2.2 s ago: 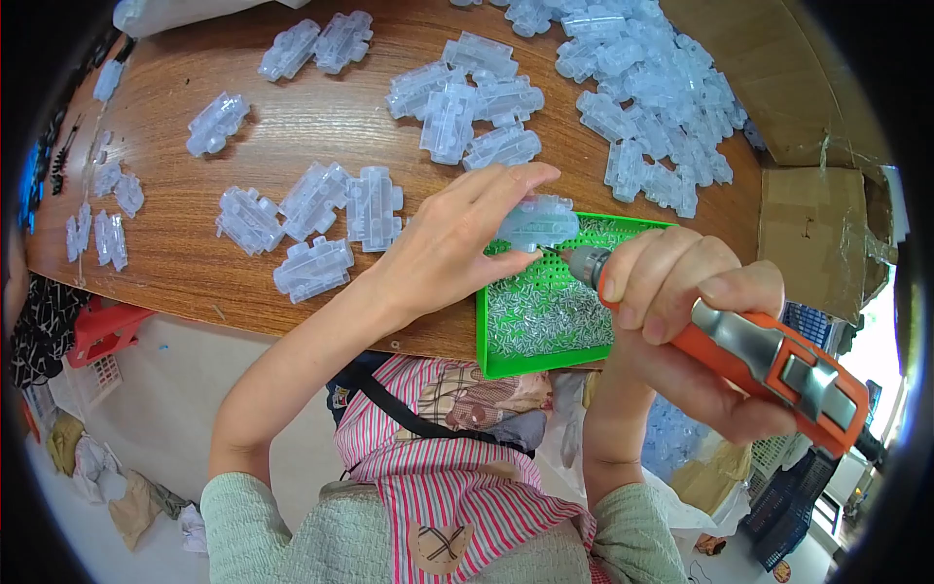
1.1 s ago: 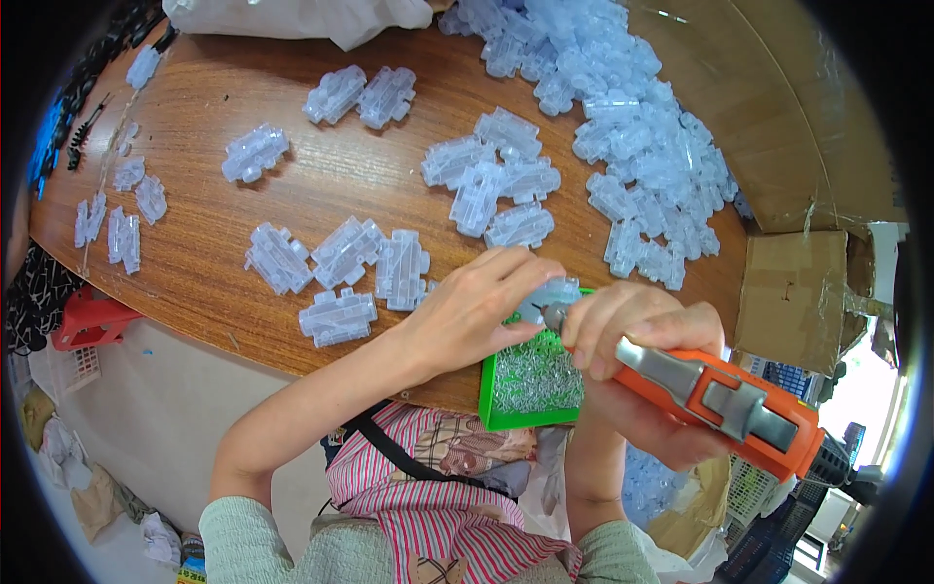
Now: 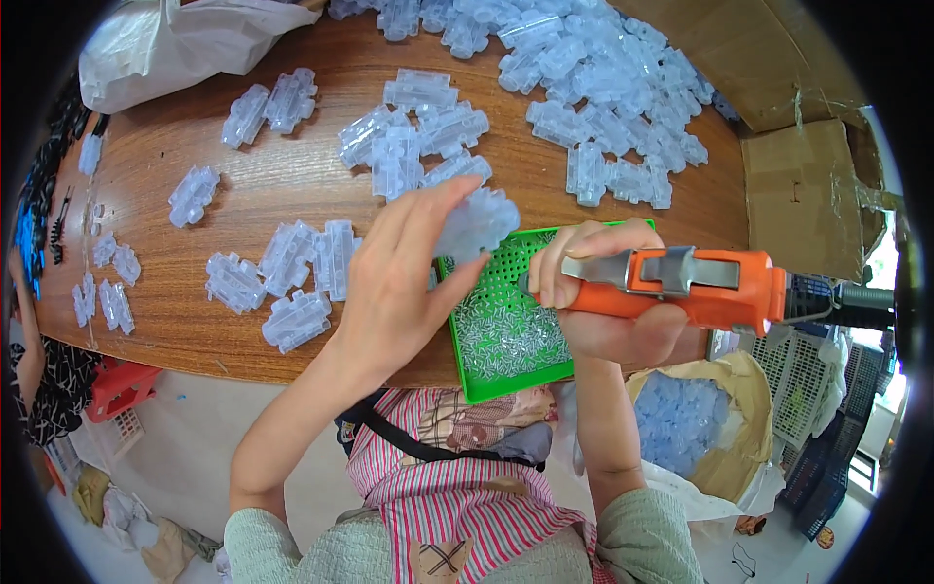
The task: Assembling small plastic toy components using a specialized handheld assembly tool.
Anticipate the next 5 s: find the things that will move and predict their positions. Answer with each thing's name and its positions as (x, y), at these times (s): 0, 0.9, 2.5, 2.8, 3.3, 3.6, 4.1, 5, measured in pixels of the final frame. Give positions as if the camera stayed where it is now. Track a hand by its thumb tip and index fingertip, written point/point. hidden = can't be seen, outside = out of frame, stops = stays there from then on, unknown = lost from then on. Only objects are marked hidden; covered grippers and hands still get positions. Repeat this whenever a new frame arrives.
orange electric screwdriver: (664, 288) (696, 363) outside stops
translucent plastic toy part: (476, 225) (496, 247) (315, 126) hidden hidden hidden hidden hidden
bunch of translucent plastic toy parts: (414, 134) (414, 134) (414, 134) (414, 134) (398, 123) (391, 123) (365, 114) (714, 337)
left hand: (466, 263)/(470, 185) (494, 280)/(486, 176) (336, 151)/(298, 91) (362, 204)/(372, 76) (354, 154)/(415, 63) (354, 159)/(390, 81) (339, 143)/(355, 83) (576, 295)/(650, 213)
right hand: (700, 339)/(585, 242) (763, 473)/(665, 279) (613, 371)/(733, 425) (398, 212)/(436, 65) (393, 194)/(424, 85) (383, 177)/(408, 86) (356, 151)/(373, 91) (653, 381)/(668, 246)

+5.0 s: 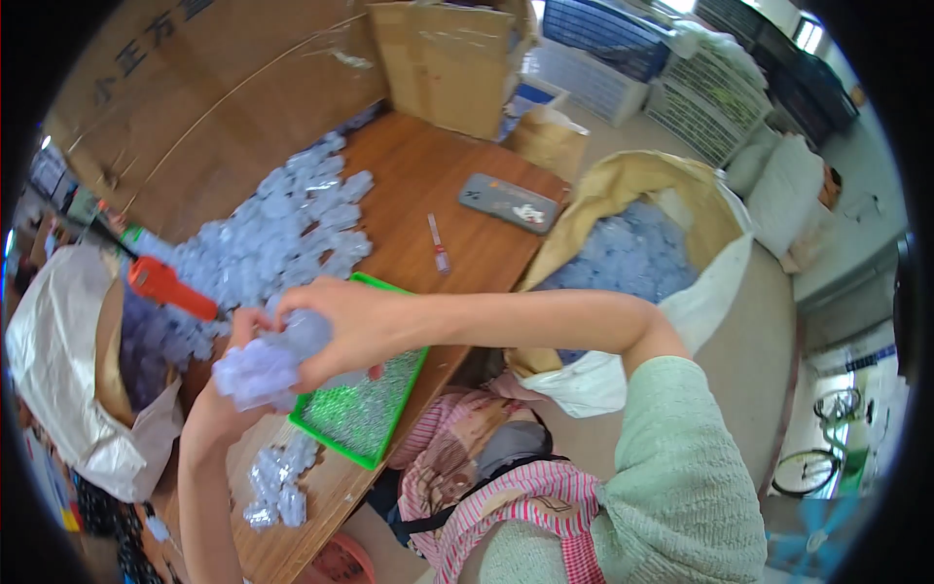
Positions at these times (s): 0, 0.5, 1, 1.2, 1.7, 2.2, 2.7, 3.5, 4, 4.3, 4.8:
orange electric screwdriver: (172, 289) (172, 289) (172, 289) (172, 289) (172, 289) (172, 289) (194, 328) (241, 380) (245, 390) (232, 396) (220, 396)
bunch of translucent plastic toy parts: (274, 358) (647, 257) hidden hidden hidden hidden hidden hidden hidden hidden hidden
translucent plastic toy part: (299, 453) (299, 453) (299, 453) (299, 453) (299, 453) (299, 453) (305, 446) (294, 409) stops
left hand: (298, 389)/(273, 330) (608, 292)/(613, 249) (533, 482)/(525, 431) outside unknown
right hand: (307, 392)/(287, 329) (661, 268)/(663, 232) (816, 465)/(816, 451) (812, 448)/(809, 442) (825, 347)/(838, 350) (817, 401)/(855, 453) (231, 322)/(217, 260) (276, 369)/(273, 360) (281, 376)/(276, 370) (278, 355)/(241, 360) (266, 354)/(228, 361)

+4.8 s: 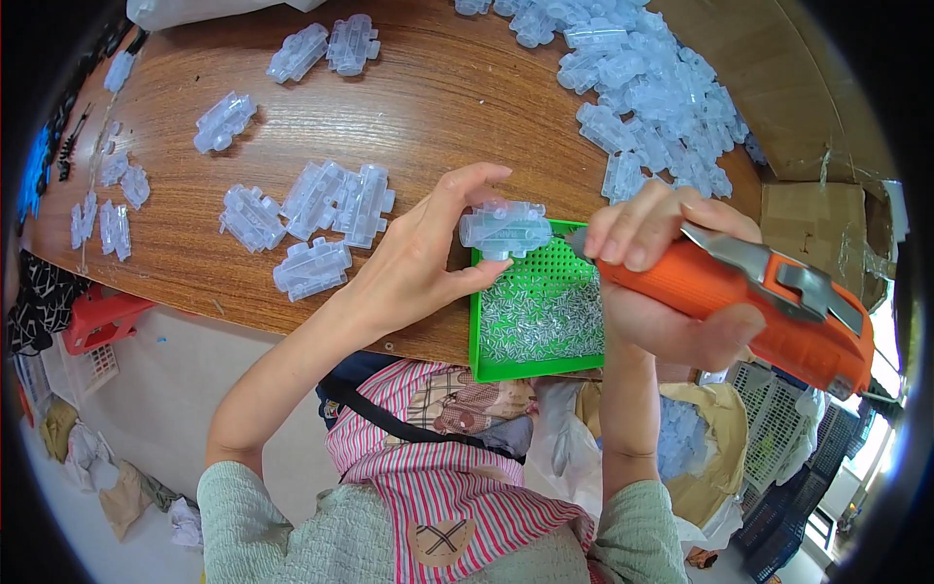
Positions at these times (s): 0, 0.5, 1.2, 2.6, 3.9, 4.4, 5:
orange electric screwdriver: (730, 295) (717, 292) (665, 291) (672, 324) (641, 323) (677, 323) (718, 284)
translucent plastic toy part: (505, 231) (507, 229) (508, 228) (509, 230) (501, 226) (513, 226) (424, 111)
left hand: (500, 265)/(498, 171) (500, 266)/(492, 182) (499, 261)/(490, 181) (503, 266)/(488, 185) (505, 265)/(490, 183) (507, 256)/(509, 180) (396, 223)/(367, 170)
right hand: (759, 363)/(700, 202) (739, 366)/(658, 212) (666, 323)/(594, 233) (710, 378)/(642, 244) (680, 409)/(580, 224) (731, 411)/(670, 194) (711, 307)/(642, 200)

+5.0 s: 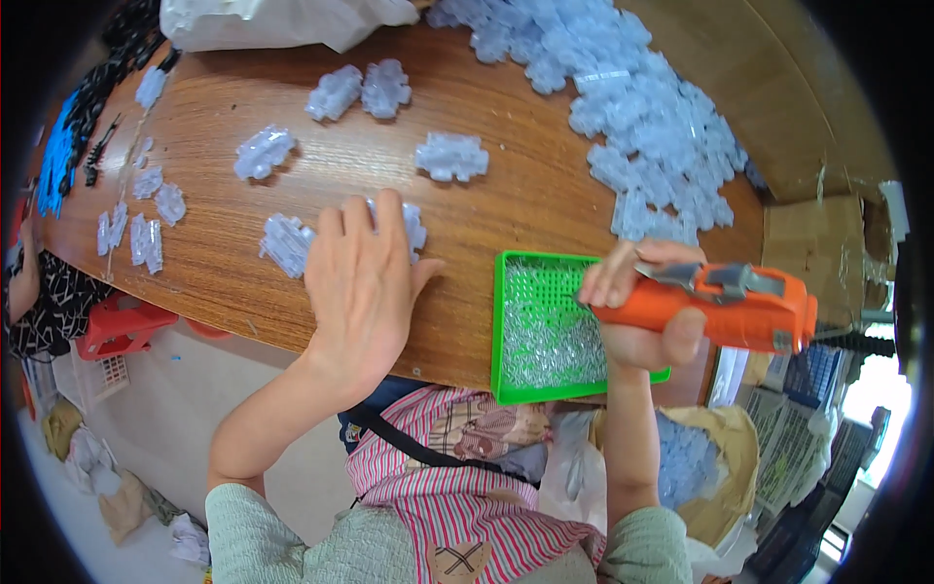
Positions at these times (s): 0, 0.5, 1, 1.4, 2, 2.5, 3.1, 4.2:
orange electric screwdriver: (703, 302) (664, 294) (661, 295) (719, 389) (714, 383) (714, 421) (654, 266) (672, 354)
translucent plastic toy part: (406, 231) (482, 254) (477, 279) (479, 296) (504, 330) (484, 344) (469, 335) (486, 322)
left hand: (424, 260)/(400, 210) (493, 293)/(470, 217) (486, 318)/(482, 236) (464, 325)/(502, 247) (490, 351)/(526, 284) (476, 330)/(497, 309) (492, 344)/(484, 307) (504, 341)/(497, 304)
right hand: (704, 326)/(643, 237) (641, 311)/(586, 235) (648, 319)/(594, 237) (771, 484)/(754, 333) (739, 462)/(680, 306) (666, 457)/(655, 359) (633, 286)/(574, 226) (629, 409)/(543, 291)

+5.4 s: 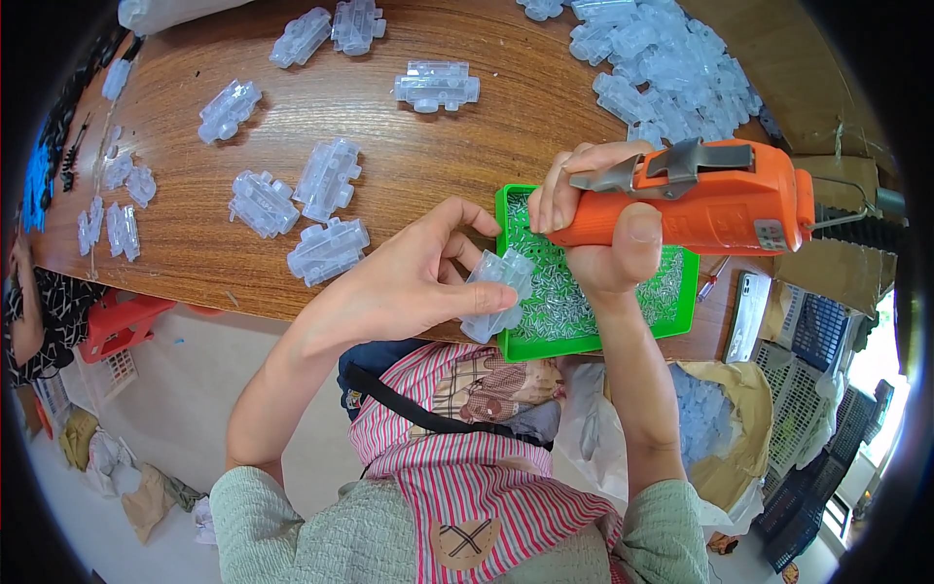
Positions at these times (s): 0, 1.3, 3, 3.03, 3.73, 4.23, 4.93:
orange electric screwdriver: (679, 201) (799, 292) (751, 308) (747, 308) (728, 214) (679, 185) (749, 289)
translucent plastic toy part: (496, 295) (461, 210) (435, 137) stops
translucent plastic toy part: (328, 180) (328, 180) (500, 288) (501, 288) (495, 255) (497, 260) (503, 262)
left hand: (505, 300)/(493, 240) (485, 216)/(453, 163) (500, 286)/(491, 220) (501, 285)/(491, 220) (486, 260)/(477, 208) (485, 258)/(469, 204) (490, 266)/(483, 212)
right hand: (646, 218)/(564, 155) (831, 356)/(757, 168) (775, 390)/(649, 197) (776, 388)/(650, 194) (726, 243)/(614, 128) (642, 196)/(565, 143) (743, 355)/(614, 191)

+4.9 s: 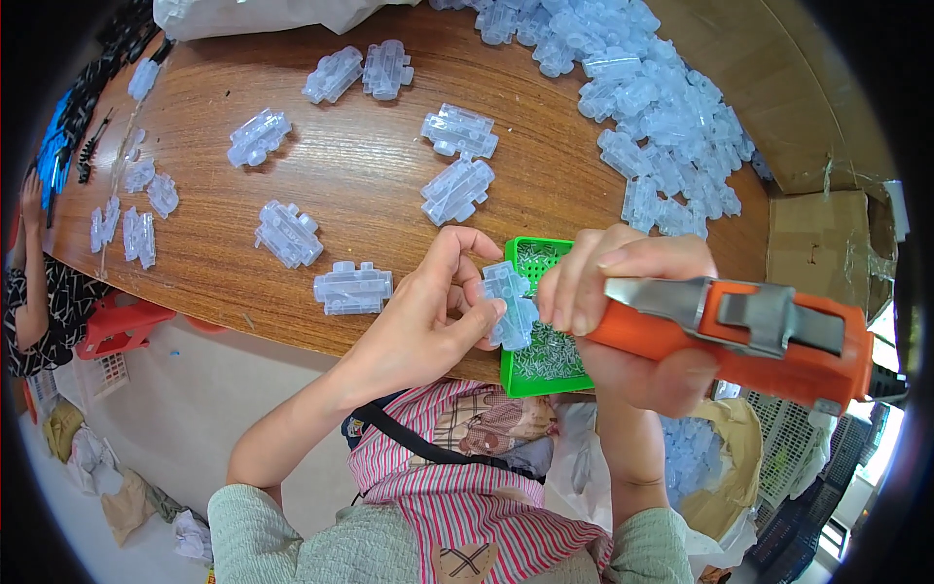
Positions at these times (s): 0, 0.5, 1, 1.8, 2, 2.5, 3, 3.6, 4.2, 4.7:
orange electric screwdriver: (715, 328) (711, 326) (678, 270) (735, 362) (736, 363) (710, 371) (756, 298) (749, 277) (694, 289) (689, 299)
translucent plastic toy part: (509, 305) (509, 301) (494, 289) (498, 300) (499, 301) (501, 299) (417, 203) (352, 167) stops
translucent plastic toy part: (352, 288) (352, 288) (352, 288) (352, 288) (352, 288) (352, 288) (359, 293) (368, 299) (487, 307) (488, 303)
left hand: (497, 308)/(493, 259) (499, 306)/(492, 253) (493, 301)/(478, 261) (502, 310)/(472, 276) (504, 311)/(473, 277) (506, 305)/(475, 277) (420, 214)/(382, 170) (354, 319)/(362, 266) (491, 318)/(484, 256) (495, 305)/(467, 241)
right hand: (710, 379)/(613, 254) (647, 365)/(568, 220) (663, 287)/(599, 220) (665, 348)/(652, 291) (673, 348)/(655, 295) (660, 428)/(590, 303) (786, 337)/(723, 205) (734, 275)/(690, 192) (692, 308)/(611, 237) (697, 323)/(613, 245)

